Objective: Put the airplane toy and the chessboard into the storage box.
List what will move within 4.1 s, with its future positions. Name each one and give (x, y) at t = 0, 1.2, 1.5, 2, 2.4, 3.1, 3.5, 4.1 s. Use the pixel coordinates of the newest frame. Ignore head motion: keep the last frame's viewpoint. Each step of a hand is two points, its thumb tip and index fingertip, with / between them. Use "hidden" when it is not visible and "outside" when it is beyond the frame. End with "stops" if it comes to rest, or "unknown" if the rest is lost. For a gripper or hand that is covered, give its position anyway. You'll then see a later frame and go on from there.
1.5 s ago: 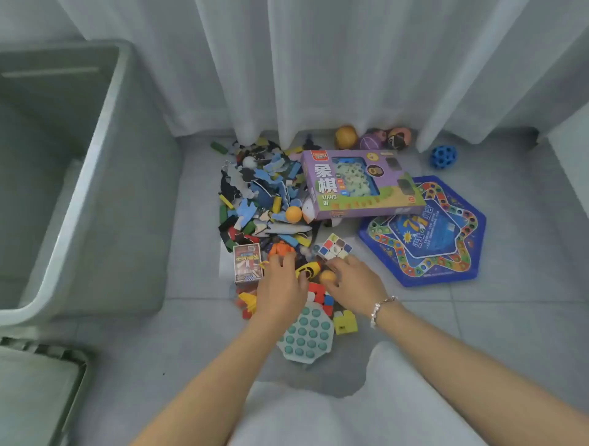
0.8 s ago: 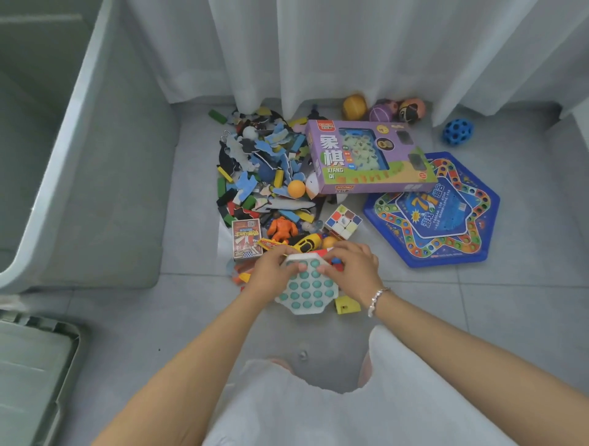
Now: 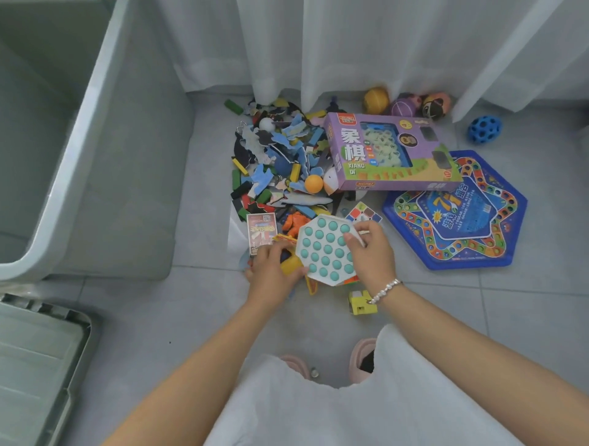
yellow toy airplane: (289, 266) outside outside outside (1, 111) (117, 222) (141, 252) (140, 251)
white and teal octagonal pop-it board: (329, 249) (186, 52) (91, 75) (92, 132) (198, 148) (172, 222) (193, 250) (201, 245)
left hand: (307, 267)/(292, 247) (23, 68)/(18, 38) outside/(31, 82) outside (59, 138)/(12, 114) (128, 237)/(118, 222) (143, 249)/(128, 231) (96, 156)/(110, 150)
right hand: (348, 230)/(355, 230) (231, 27)/(241, 40) (132, 72)/(119, 71) (109, 116)/(113, 118) (219, 118)/(219, 124) (174, 189)/(191, 185) (193, 223)/(190, 228) (93, 133)/(101, 134)

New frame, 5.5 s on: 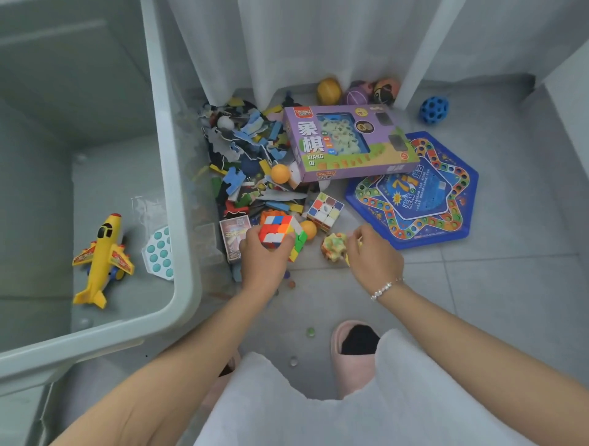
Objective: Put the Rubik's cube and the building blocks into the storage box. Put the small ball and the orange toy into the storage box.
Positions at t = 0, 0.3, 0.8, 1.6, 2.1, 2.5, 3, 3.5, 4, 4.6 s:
stickerless Rubik's cube: (282, 234) (285, 242) (309, 181) (98, 242) (138, 298) stops
yellow toy block: (354, 250) (363, 237) (386, 202) hidden hidden (161, 253) stops
mottled multicolored round toy: (335, 246) (336, 241) (375, 155) (119, 223) (158, 229) stops
small orange ball: (307, 229) (307, 229) (307, 229) (307, 229) (307, 229) (307, 229) (307, 229) (307, 229) (334, 291) (337, 273)
handful of colored marbles: hidden hidden hidden hidden hidden hidden hidden hidden (288, 271) (300, 270)
left hand: (289, 229)/(264, 220) (290, 237)/(265, 226) (315, 169)/(278, 146) (93, 246)/(76, 233) (94, 231)/(87, 228) (92, 228)/(97, 232) (83, 180)/(102, 173) (307, 243)/(305, 227) (281, 287)/(273, 269) (303, 280)/(300, 256)
right hand: (350, 229)/(355, 232) (319, 243)/(347, 237) (357, 160)/(373, 147) (82, 247)/(119, 209) (114, 229)/(144, 215) (121, 236)/(141, 228) (139, 161)/(117, 152) (320, 260)/(315, 245) (324, 299)/(327, 282) (327, 273)/(329, 250)

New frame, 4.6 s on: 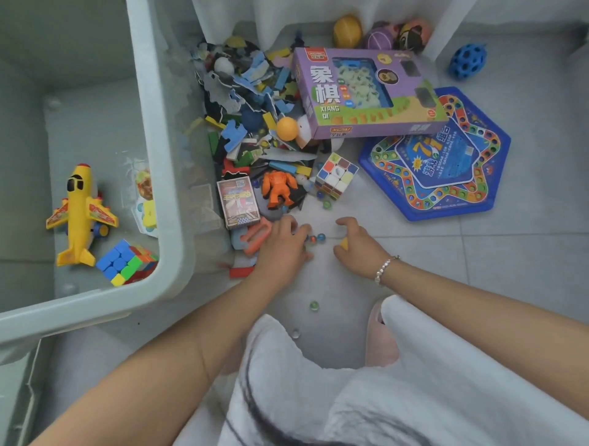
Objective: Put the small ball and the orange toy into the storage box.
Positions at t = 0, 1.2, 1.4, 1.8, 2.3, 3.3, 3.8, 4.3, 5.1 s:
small orange ball: (345, 244) (343, 242) (352, 238) (399, 195) (79, 43) (137, 184) (135, 220) stops
handful of colored marbles: (306, 239) (296, 236) (296, 231) (335, 198) outside (69, 186) hidden hidden hidden
orange toy figure: (278, 187) (278, 187) (278, 187) (278, 187) (278, 187) (278, 187) (278, 187) (284, 194) (293, 206)
left hand: (309, 250)/(306, 224) (298, 234)/(300, 234) (299, 232)/(299, 227) (348, 200)/(349, 189) (26, 114)/(39, 105) (79, 187)/(87, 198) outside/(11, 90) (314, 158)/(308, 141) (306, 220)/(299, 194)
right hand: (335, 244)/(338, 219) (335, 240)/(335, 233) (337, 235)/(336, 232) (366, 186)/(370, 176) outside (112, 194)/(126, 171) outside (328, 172)/(325, 167) (328, 194)/(337, 168)

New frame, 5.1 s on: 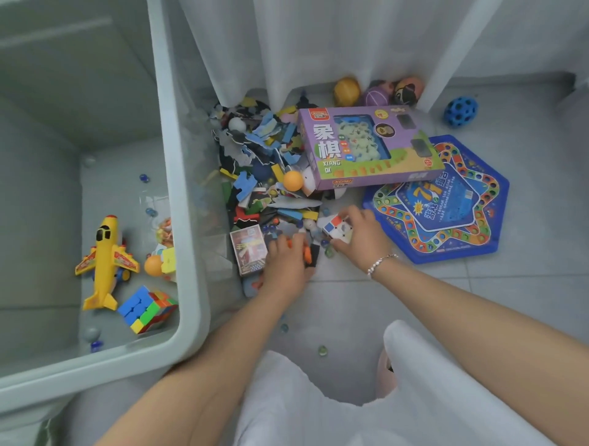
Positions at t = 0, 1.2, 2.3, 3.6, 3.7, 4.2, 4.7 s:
orange toy figure: (299, 250) (287, 254) (157, 182) (154, 222) stops
small card box: (249, 248) (261, 243) outside (105, 260) (104, 265) (104, 265) hidden
white-edged Rubik's cube: (338, 228) (345, 255) (266, 133) (125, 245) (109, 256) (123, 255) (139, 251)
left hand: (312, 264)/(305, 240) (304, 260)/(276, 225) (120, 147)/(85, 86) (95, 235)/(99, 233) (92, 235)/(102, 234) (103, 259)/(116, 244) (60, 206)/(86, 196)
right hand: (332, 240)/(340, 215) (330, 264)/(346, 234) (249, 130)/(249, 72) (101, 250)/(131, 219) (93, 260)/(120, 235) (119, 241)/(134, 237) (74, 213)/(36, 195)

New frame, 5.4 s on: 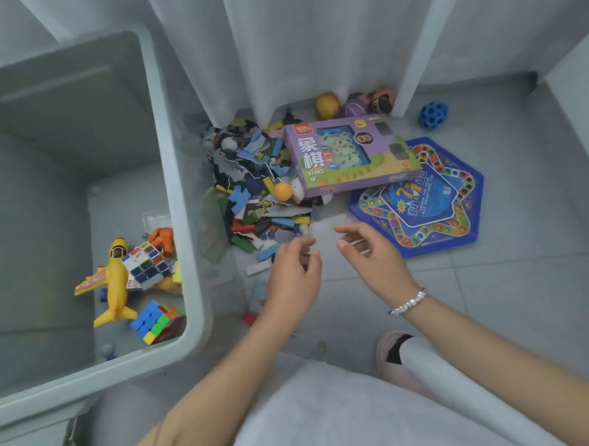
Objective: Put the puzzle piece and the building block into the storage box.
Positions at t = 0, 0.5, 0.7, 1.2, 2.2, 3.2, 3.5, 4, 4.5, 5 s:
black puzzle piece and blue block: (288, 257) (288, 257) (288, 257) (291, 254) (316, 283) (341, 296) (345, 297) (348, 295) (350, 288) (302, 236)
yellow and orange building blocks: (287, 300) (287, 300) (287, 300) (287, 300) (283, 295) hidden hidden (295, 268) (295, 263) (204, 245)
left hand: (316, 247)/(316, 238) (300, 259)/(276, 233) (303, 262)/(280, 235) (305, 257)/(290, 244) (286, 290)/(268, 269) (290, 279)/(292, 262) (306, 277)/(302, 264) (299, 264)/(300, 251) (307, 261)/(307, 258) (223, 201)/(225, 192)
right hand: (337, 241)/(333, 228) (321, 269)/(320, 252) (321, 273)/(323, 257) (318, 268)/(318, 256) (301, 269)/(298, 270) (326, 283)/(327, 282) (328, 285)/(326, 283) (331, 281)/(329, 281) (335, 272)/(332, 272) (285, 204)/(273, 202)

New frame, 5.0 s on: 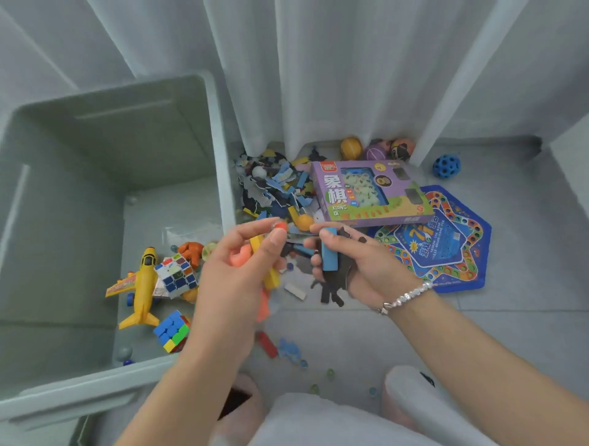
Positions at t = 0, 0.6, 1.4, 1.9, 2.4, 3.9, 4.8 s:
black puzzle piece and blue block: (332, 263) (180, 286) (179, 324) hidden hidden hidden hidden
yellow and orange building blocks: (258, 263) (136, 290) (194, 317) (194, 317) hidden hidden hidden
clear greenish glass marble: hidden hidden hidden (308, 402) hidden (339, 386) (321, 376)
clear bluish glass marble: (374, 392) (374, 392) (374, 392) (374, 392) hidden (356, 370) hidden
left hand: (283, 229)/(282, 221) (156, 259)/(159, 258) (142, 244)/(155, 244) (315, 292)/(326, 287) (324, 376)/(322, 367) (340, 386)/(335, 371) (318, 367)/(321, 368)
right hand: (319, 234)/(310, 231) (149, 272)/(152, 274) (164, 254)/(148, 251) (332, 314)/(321, 313) (346, 384)/(346, 369) (349, 373)/(355, 365) (355, 369)/(355, 366)

